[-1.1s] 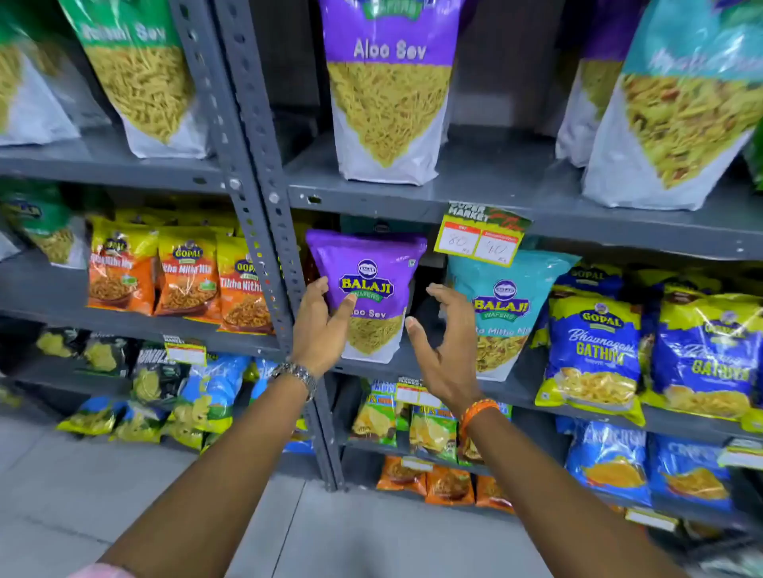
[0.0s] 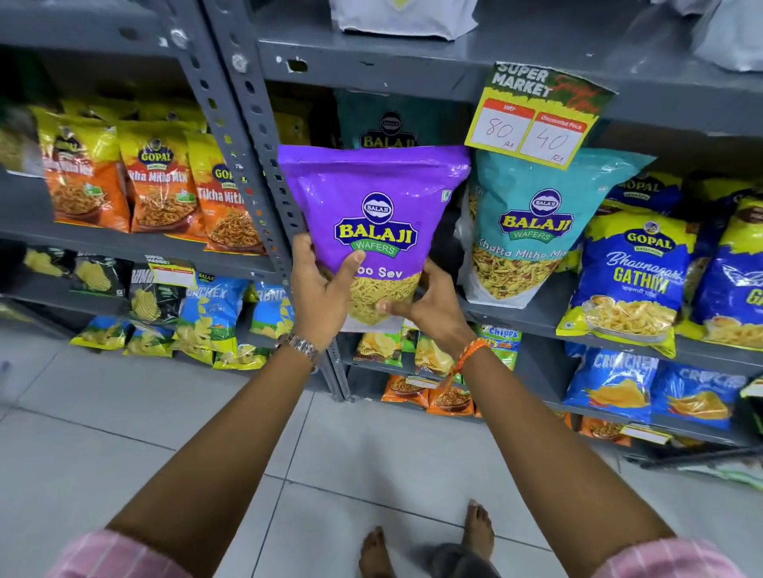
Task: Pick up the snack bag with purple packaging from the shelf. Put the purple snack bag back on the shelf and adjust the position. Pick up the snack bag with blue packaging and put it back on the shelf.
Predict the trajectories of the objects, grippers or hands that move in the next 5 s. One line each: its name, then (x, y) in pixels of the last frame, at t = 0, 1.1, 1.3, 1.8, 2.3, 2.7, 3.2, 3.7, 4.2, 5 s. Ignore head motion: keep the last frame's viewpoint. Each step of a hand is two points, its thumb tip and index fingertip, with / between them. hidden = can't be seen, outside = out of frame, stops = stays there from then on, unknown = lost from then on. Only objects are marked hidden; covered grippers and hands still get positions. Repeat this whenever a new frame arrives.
purple Balaji Aloo Sev bag: (376, 238) outside outside outside outside stops
teal Balaji Khatta Mitha Mix bag: (732, 33) (732, 33) (732, 33) (732, 33) outside outside outside outside (430, 258) (378, 201)
left hand: (359, 251)/(330, 242) outside outside outside outside outside outside outside (430, 353)/(371, 279) (376, 273)/(347, 235)
right hand: (377, 310)/(397, 267) outside outside outside outside outside outside outside (452, 264)/(465, 231) (392, 206)/(401, 187)

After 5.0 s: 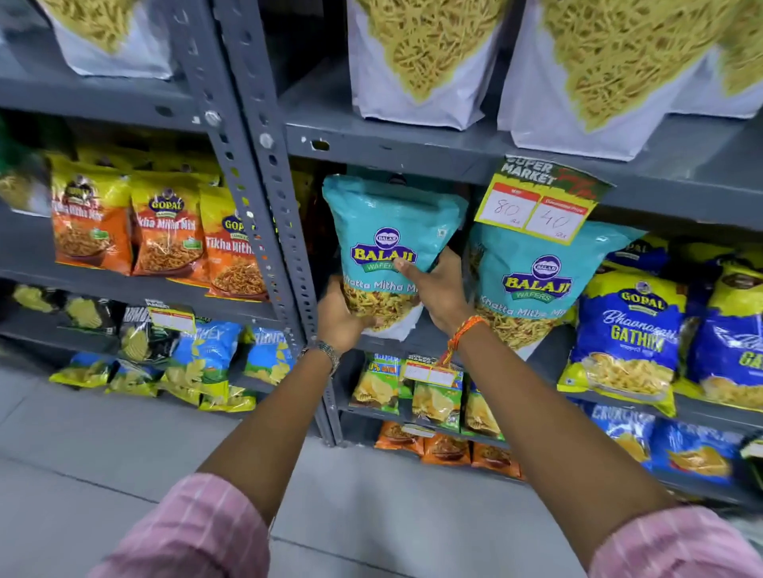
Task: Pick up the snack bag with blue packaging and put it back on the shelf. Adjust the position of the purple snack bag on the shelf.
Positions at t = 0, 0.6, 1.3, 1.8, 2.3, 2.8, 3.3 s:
purple Balaji Aloo Sev bag: (608, 66) (608, 66) (608, 66) outside outside outside outside
left hand: (380, 326)/(351, 287) (394, 335)/(350, 280) (569, 129)/(508, 37) (602, 134)/(537, 62) outside/(744, 61) outside/(731, 47) outside/(722, 44)
right hand: (398, 263)/(407, 245) (410, 309)/(438, 274) (757, 40)/outside (670, 56)/outside outside outside outside

